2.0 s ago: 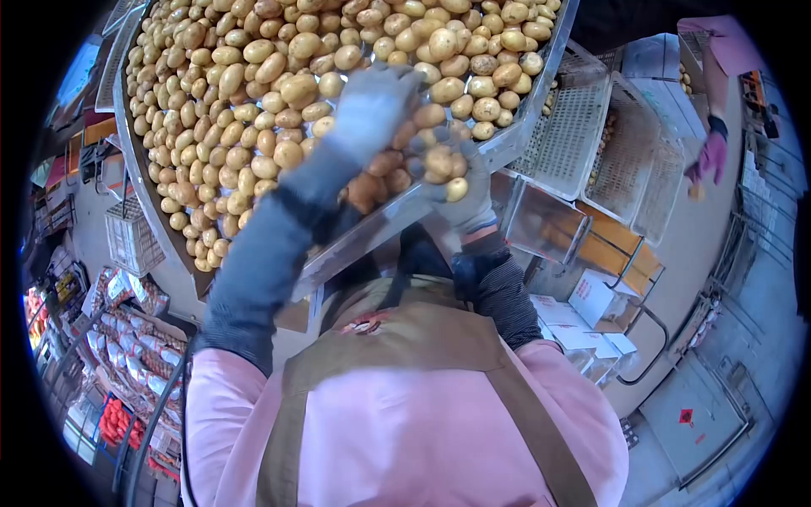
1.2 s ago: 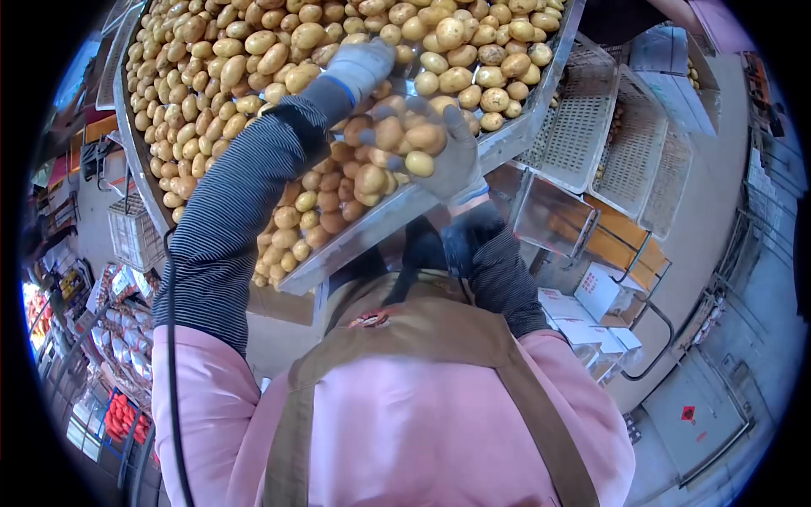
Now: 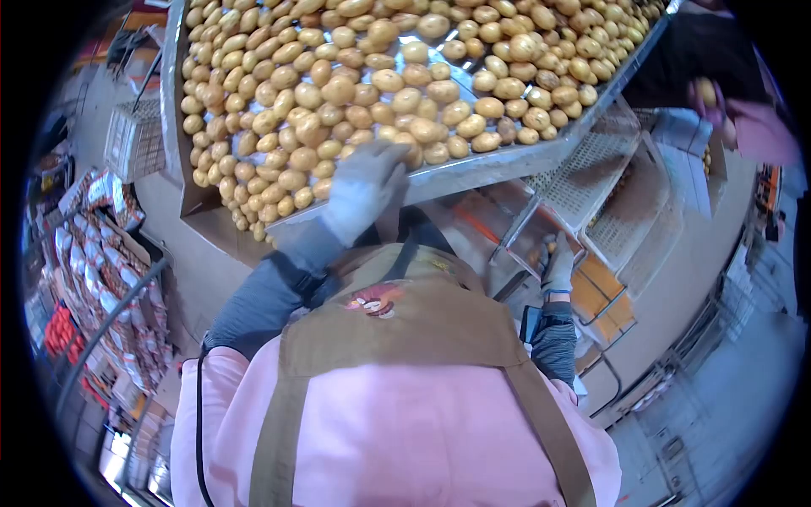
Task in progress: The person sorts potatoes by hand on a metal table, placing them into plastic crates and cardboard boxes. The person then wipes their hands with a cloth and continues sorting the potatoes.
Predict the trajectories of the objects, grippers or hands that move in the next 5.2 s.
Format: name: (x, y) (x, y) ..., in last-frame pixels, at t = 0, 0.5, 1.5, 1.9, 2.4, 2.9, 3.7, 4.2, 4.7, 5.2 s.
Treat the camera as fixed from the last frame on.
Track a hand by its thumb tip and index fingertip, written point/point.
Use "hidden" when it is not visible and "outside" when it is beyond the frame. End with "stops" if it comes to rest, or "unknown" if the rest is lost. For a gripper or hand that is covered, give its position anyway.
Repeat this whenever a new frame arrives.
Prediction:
round tan potato: hidden hidden hidden hidden hidden hidden (211, 173) (394, 213) hidden hidden
left hand: (403, 166)/(408, 147) (296, 197)/(301, 188) (232, 218)/(231, 204) (239, 201)/(229, 199) (198, 193)/(197, 191) (221, 205)/(218, 198) (222, 175)/(204, 176) (314, 233)/(307, 216) (264, 193)/(252, 192) (230, 214)/(235, 198)
right hand: (558, 228)/(544, 239) (429, 163)/(440, 126) (229, 177)/(220, 170) (246, 202)/(236, 192) (208, 147)/(197, 140) (276, 199)/(253, 184) (280, 185)/(258, 166) (383, 216)/(371, 203) (595, 206)/(606, 195) (237, 138)/(222, 113)

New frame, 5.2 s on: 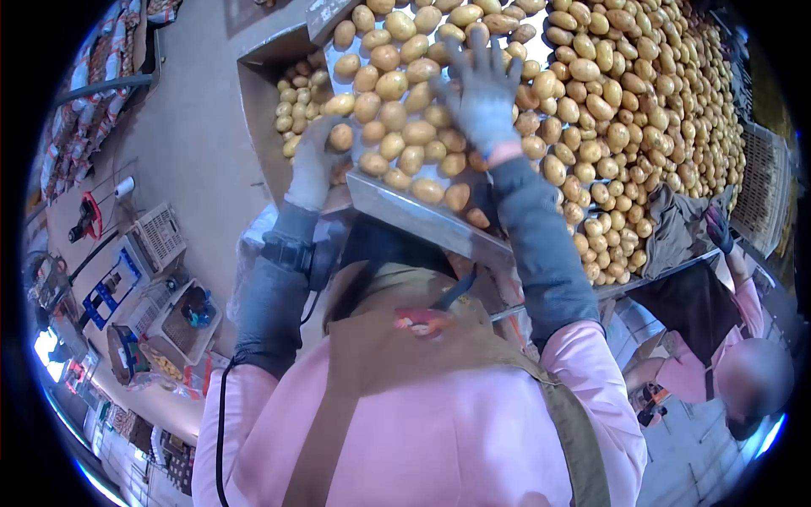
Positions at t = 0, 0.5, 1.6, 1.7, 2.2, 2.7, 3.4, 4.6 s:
large tan potato: hidden hidden (357, 104) (344, 94) (515, 195) (534, 356) hidden hidden
left hand: (333, 127)/(342, 112) (326, 110)/(331, 105) (360, 118)/(348, 95) (357, 110)/(346, 94) (474, 113)/(480, 77) (465, 211)/(478, 191) (350, 155)/(336, 129) (458, 173)/(454, 137)
right hand: (431, 78)/(446, 41) (444, 176)/(457, 141) (453, 98)/(454, 74) (495, 47)/(501, 31) (521, 190)/(506, 180) (551, 346)/(538, 346) (563, 272)/(577, 258) (459, 199)/(476, 164)

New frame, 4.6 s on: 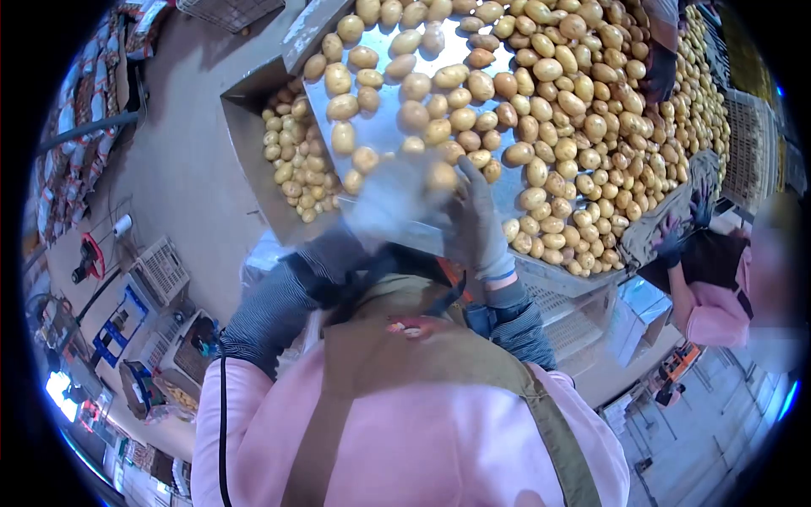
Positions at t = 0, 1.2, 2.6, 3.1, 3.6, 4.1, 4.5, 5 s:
golden potato: hidden hidden hidden (500, 192) (544, 328) hidden hidden hidden
few yellow potatoes: hidden hidden hidden hidden hidden hidden (473, 185) (523, 322)
left hand: (440, 186)/(433, 152) (384, 223)/(381, 204) (360, 113)/(349, 91) (441, 80)/(446, 63) (361, 89)/(358, 85) (469, 119)/(469, 97) (402, 56)/(414, 33) (465, 238)/(458, 239)
right hand: (444, 210)/(457, 175) (559, 283)/(572, 264) (434, 105)/(443, 77) (524, 180)/(491, 160) (546, 319)/(549, 305) (505, 180)/(499, 161) (479, 152)/(458, 144) (531, 305)/(521, 293)

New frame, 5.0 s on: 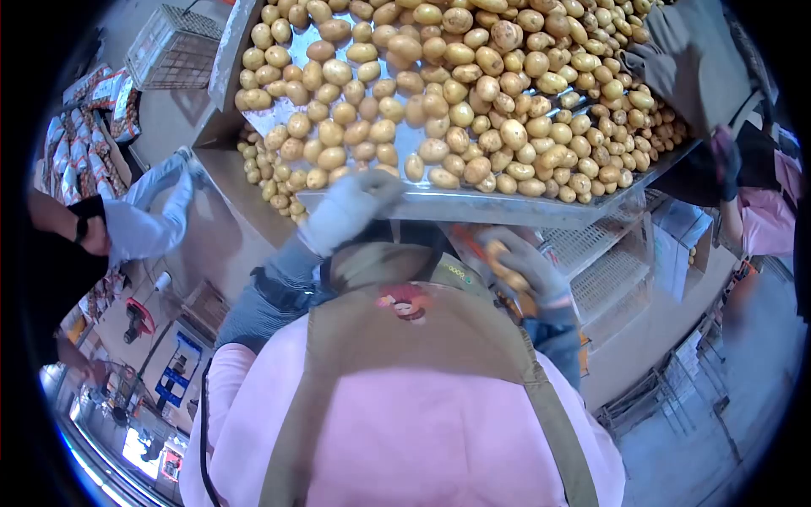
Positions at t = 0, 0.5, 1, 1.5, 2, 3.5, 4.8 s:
handful of small yellow potatoes: hidden hidden hidden (503, 225) (492, 263) hidden (543, 195)
left hand: (395, 190)/(396, 195) (280, 186)/(282, 178) (287, 127)/(261, 110) (366, 175)/(364, 165) (479, 229)/(484, 198) (426, 162)/(441, 139) (540, 220)/(561, 189)
right hand: (505, 244)/(495, 234) (477, 183)/(484, 152) (401, 109)/(392, 98) (496, 209)/(483, 213) (489, 246)/(485, 228) (617, 132)/(610, 129) (536, 211)/(534, 189)

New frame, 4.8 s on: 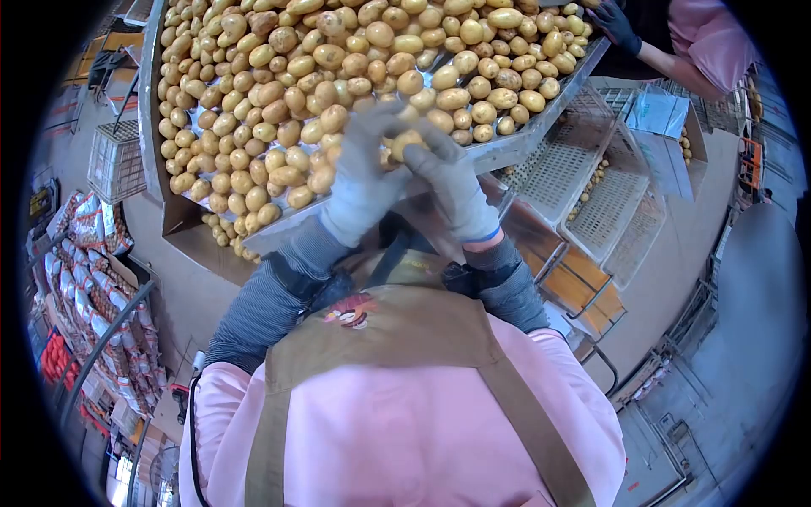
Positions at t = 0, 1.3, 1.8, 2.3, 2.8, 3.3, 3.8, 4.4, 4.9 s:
handful of small yellow potatoes: (405, 146) (454, 209) (529, 294) (616, 307) (637, 315) (637, 299) (651, 350) (637, 335) (635, 317)
pair of potatoes: hidden hidden hidden (589, 180) (692, 300) (633, 226) (621, 220) (646, 238) (654, 223)
left hand: (423, 172)/(412, 130) (362, 88)/(378, 66) (377, 79)/(380, 57) (622, 137)/(625, 171) (727, 271)/(726, 309) (649, 172)/(676, 216) (623, 187)/(657, 195) (665, 228)/(682, 204) (667, 206)/(688, 194)
right hand: (400, 166)/(400, 145) (449, 203)/(445, 180) (550, 356)/(521, 347) (550, 380)/(510, 377) (548, 375)/(552, 364) (553, 370)/(552, 358) (532, 409)/(524, 392) (506, 377)/(498, 367) (513, 363)/(503, 357)

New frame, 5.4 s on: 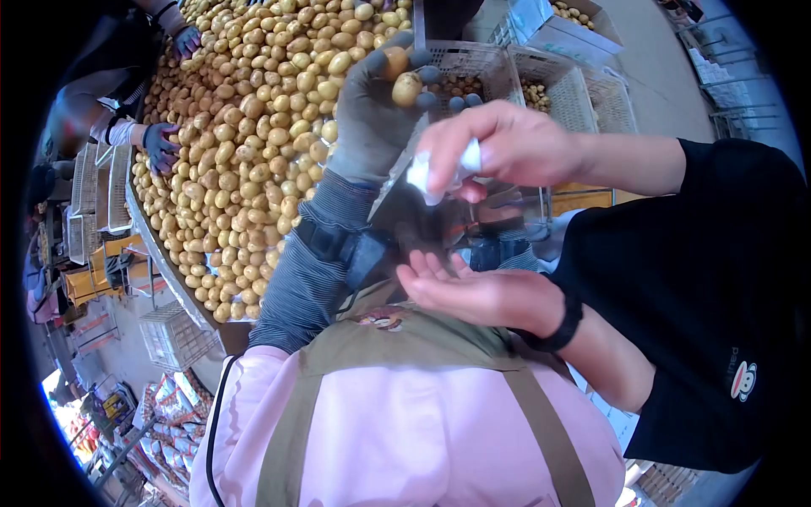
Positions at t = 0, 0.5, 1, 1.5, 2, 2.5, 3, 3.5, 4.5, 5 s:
handful of small yellow potatoes: hidden hidden hidden (487, 196) (507, 211) hidden hidden hidden hidden hidden
pair of potatoes: (400, 76) (416, 134) hidden hidden hidden hidden hidden hidden hidden hidden
small yellow potato: hidden hidden hidden hidden hidden hidden (425, 202) (440, 219) hidden hidden
small brownish potato: hidden hidden hidden hidden hidden hidden hidden hidden (290, 230) (431, 123)
left hand: (377, 56)/(404, 37) (426, 133)/(420, 113) (452, 155)/(461, 126) (429, 187)/(431, 160) (322, 195)/(322, 189) (331, 175)/(325, 165) (286, 159)/(273, 155) (314, 213)/(304, 199) (287, 247)/(273, 235) (316, 245)/(301, 238)
right hand: (453, 179)/(424, 185) (502, 163)/(470, 167) (512, 149)/(483, 158) (510, 168)/(490, 169) (521, 170)/(497, 175) (442, 173)/(420, 184) (421, 182)/(404, 195) (435, 194)/(426, 191) (288, 222)/(280, 209) (418, 112)/(422, 98)

